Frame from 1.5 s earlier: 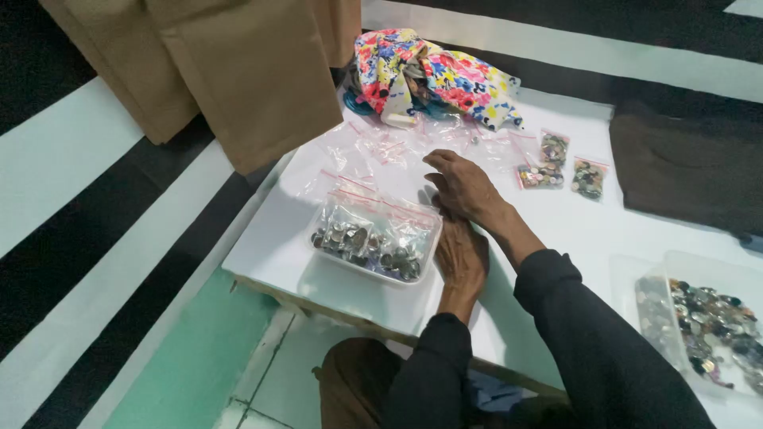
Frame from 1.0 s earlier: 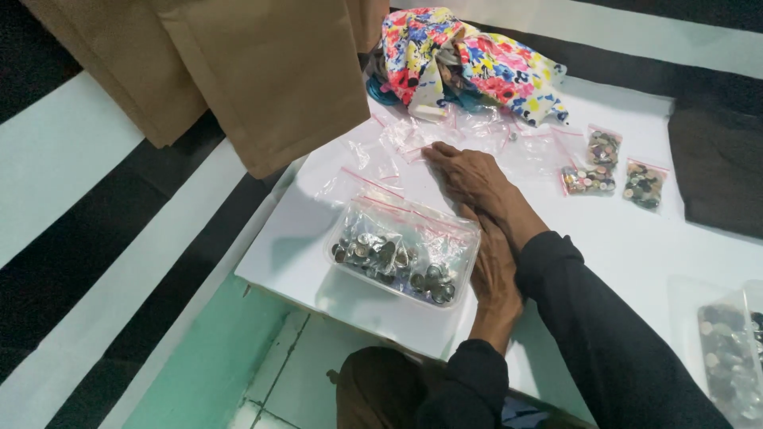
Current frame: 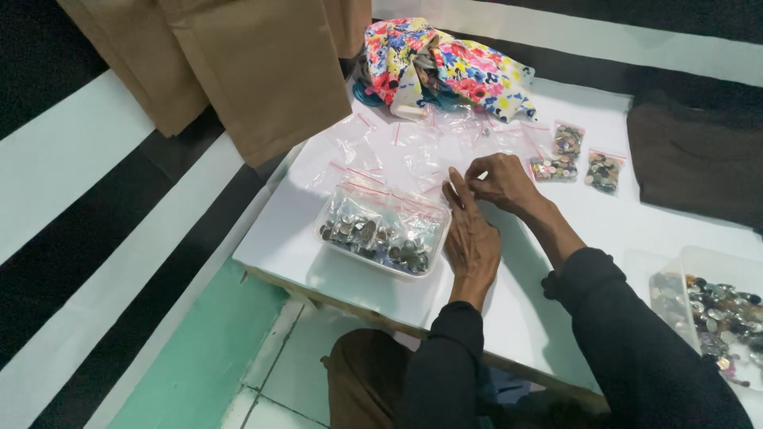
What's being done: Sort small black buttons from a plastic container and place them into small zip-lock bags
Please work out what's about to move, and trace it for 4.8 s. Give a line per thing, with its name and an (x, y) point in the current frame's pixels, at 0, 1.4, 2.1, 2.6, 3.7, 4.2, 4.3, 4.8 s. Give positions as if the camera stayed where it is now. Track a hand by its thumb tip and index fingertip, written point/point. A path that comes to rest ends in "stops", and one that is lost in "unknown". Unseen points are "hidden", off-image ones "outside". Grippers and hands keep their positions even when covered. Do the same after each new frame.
small clear zip-lock bag: (460, 182) (573, 201) (676, 302) (672, 306) (648, 327) (663, 334) (658, 336) (635, 351)
left hand: (476, 220)/(453, 175) (540, 216)/(505, 183) (652, 284)/(648, 281) (658, 295)/(650, 306) (620, 316)/(622, 319) (632, 346)/(642, 325) (612, 354)/(642, 337) (576, 357)/(604, 358)
right hand: (464, 184)/(464, 182) (575, 197)/(568, 191) (671, 299)/(656, 292) (653, 314)/(635, 300) (643, 339)/(651, 313) (675, 366)/(642, 342) (668, 373)/(640, 348) (668, 386)/(634, 360)

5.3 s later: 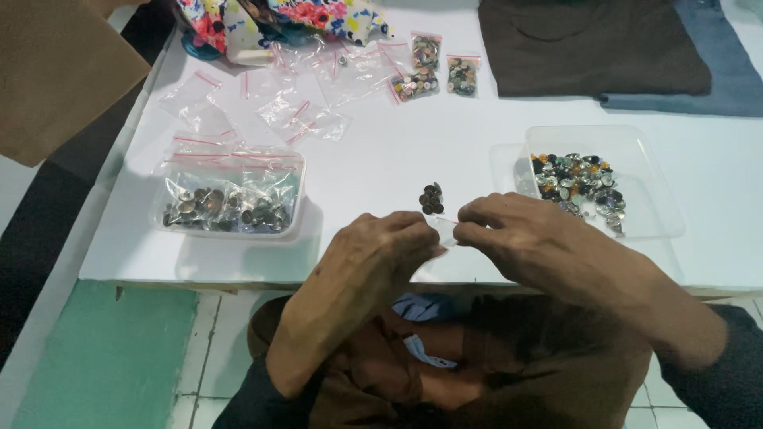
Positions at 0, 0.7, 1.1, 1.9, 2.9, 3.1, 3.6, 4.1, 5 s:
small clear zip-lock bag: (442, 231) (389, 215) (398, 219) (419, 211) (395, 206) (400, 204) (406, 203) (401, 202) (398, 201)
small black button: (433, 189) (431, 193) (437, 193) (428, 194) (391, 222) (397, 219) (402, 219) (398, 215) (395, 216)
small black button: (435, 198) hidden hidden hidden (438, 189) (441, 189) (457, 187) (444, 180) (400, 192)
left hand: (445, 248)/(428, 255) (380, 221)/(383, 213) (388, 217)/(393, 209) (415, 206)/(415, 199) (388, 203)/(390, 192) (393, 203)/(396, 192) (400, 200)/(406, 189) (398, 199)/(402, 187) (392, 197)/(397, 185)
right hand: (483, 237)/(460, 235) (441, 207)/(425, 198) (444, 209)/(435, 208) (436, 191)/(425, 185) (449, 197)/(436, 177) (450, 196)/(437, 179) (458, 193)/(454, 193) (447, 179)/(439, 176) (438, 192)/(427, 180)

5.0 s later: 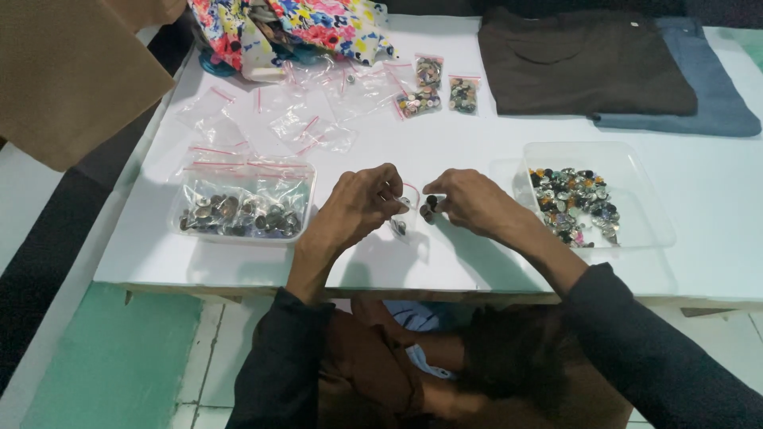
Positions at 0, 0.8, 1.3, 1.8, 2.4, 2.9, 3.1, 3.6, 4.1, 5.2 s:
small clear zip-lock bag: (403, 211) (417, 219) (418, 218) (400, 208) (395, 209) (406, 211) (407, 210) (419, 199) (424, 202) (385, 184)
pinch of small black buttons: (432, 203) (426, 190) (418, 232) (400, 220) (396, 221) hidden hidden hidden hidden hidden
pinch of small black buttons: (427, 214) (427, 214) (427, 214) (427, 214) (426, 206) (414, 190) (409, 221) hidden hidden hidden
left hand: (397, 208)/(402, 196) (414, 213)/(419, 196) (412, 217)/(417, 195) (393, 205)/(395, 190) (390, 207)/(394, 192) (405, 207)/(408, 192) (405, 205)/(405, 191) (420, 202)/(404, 143) (433, 196)/(425, 189) (380, 160)/(378, 169)
right hand: (441, 204)/(430, 192) (433, 191)/(422, 189) (433, 188)/(416, 171) (437, 202)/(434, 191) (430, 207)/(426, 199) (421, 185)/(414, 178) (423, 188)/(416, 178) (449, 200)/(433, 188) (459, 190)/(439, 175) (396, 187)/(394, 180)

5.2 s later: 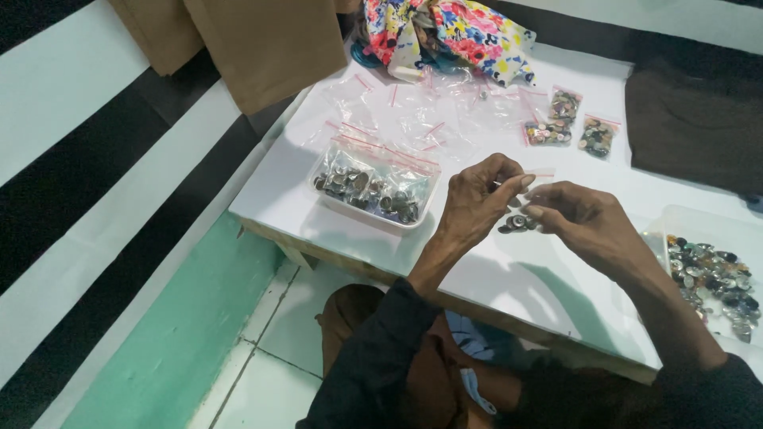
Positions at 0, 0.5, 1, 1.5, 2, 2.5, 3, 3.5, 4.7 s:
small clear zip-lock bag: (522, 203) (411, 188) (390, 176) (384, 181) (382, 184) (383, 184) (384, 182) (384, 182) hidden
left hand: (530, 178)/(521, 186) (430, 144)/(421, 138) (398, 155)/(396, 143) (388, 151)/(391, 138) (388, 156)/(392, 140) (387, 155)/(388, 131) (377, 129)/(384, 113) (382, 156)/(393, 134) (708, 246)/(731, 231)
right hand: (531, 209)/(525, 201) (425, 205)/(427, 150) (377, 210)/(387, 183) (373, 219)/(382, 176) (370, 224)/(382, 175) (368, 225)/(382, 172) (366, 222)/(383, 165) (360, 228)/(381, 173) (738, 245)/(720, 233)

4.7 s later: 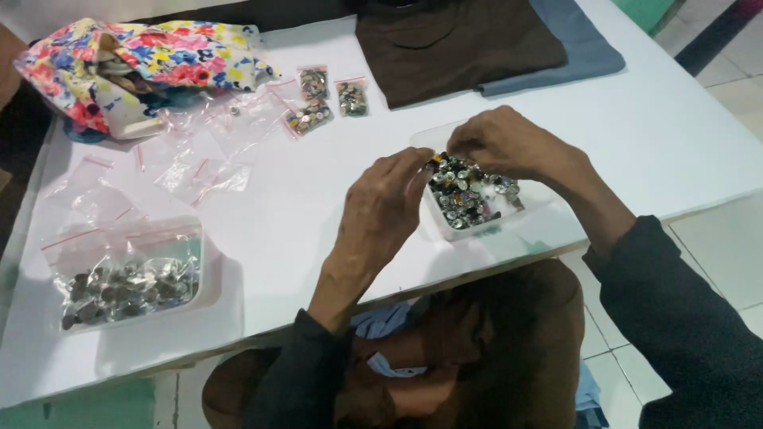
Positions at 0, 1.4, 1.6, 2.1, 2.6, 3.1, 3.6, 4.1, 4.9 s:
left hand: (426, 174)/(432, 153) (439, 174)/(454, 156) (442, 173)/(459, 150) (449, 165)/(465, 153) (467, 170)/(476, 148) (459, 173)/(467, 156) (452, 191)/(462, 155) (458, 192)/(464, 175) (454, 171)/(467, 155)
right hand: (460, 151)/(450, 146) (496, 177)/(486, 175) (498, 156)/(482, 146) (501, 182)/(483, 177) (489, 166)/(481, 156) (490, 164)/(483, 151) (496, 178)/(490, 173) (500, 194)/(486, 179) (488, 184)/(483, 185)

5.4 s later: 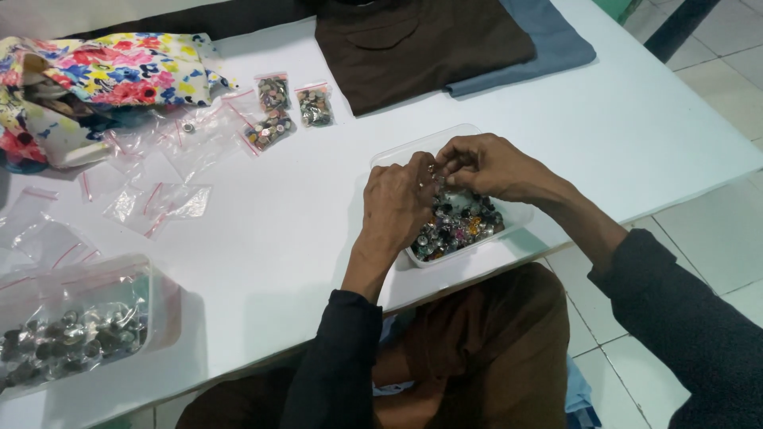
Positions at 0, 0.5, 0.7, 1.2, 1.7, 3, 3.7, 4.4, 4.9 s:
left hand: (427, 190)/(431, 170) (408, 187)/(427, 154) (409, 186)/(425, 149) (408, 193)/(421, 148) (407, 196)/(418, 148) (403, 188)/(414, 143) (401, 187)/(415, 140) (399, 178)/(410, 139) (399, 172)/(410, 147)
right hand: (450, 182)/(436, 171) (473, 196)/(465, 186) (469, 186)/(463, 182) (456, 175)/(442, 170) (461, 176)/(456, 175) (437, 183)/(433, 181) (435, 180)/(431, 182) (430, 178)/(432, 183) (440, 180)/(435, 181)

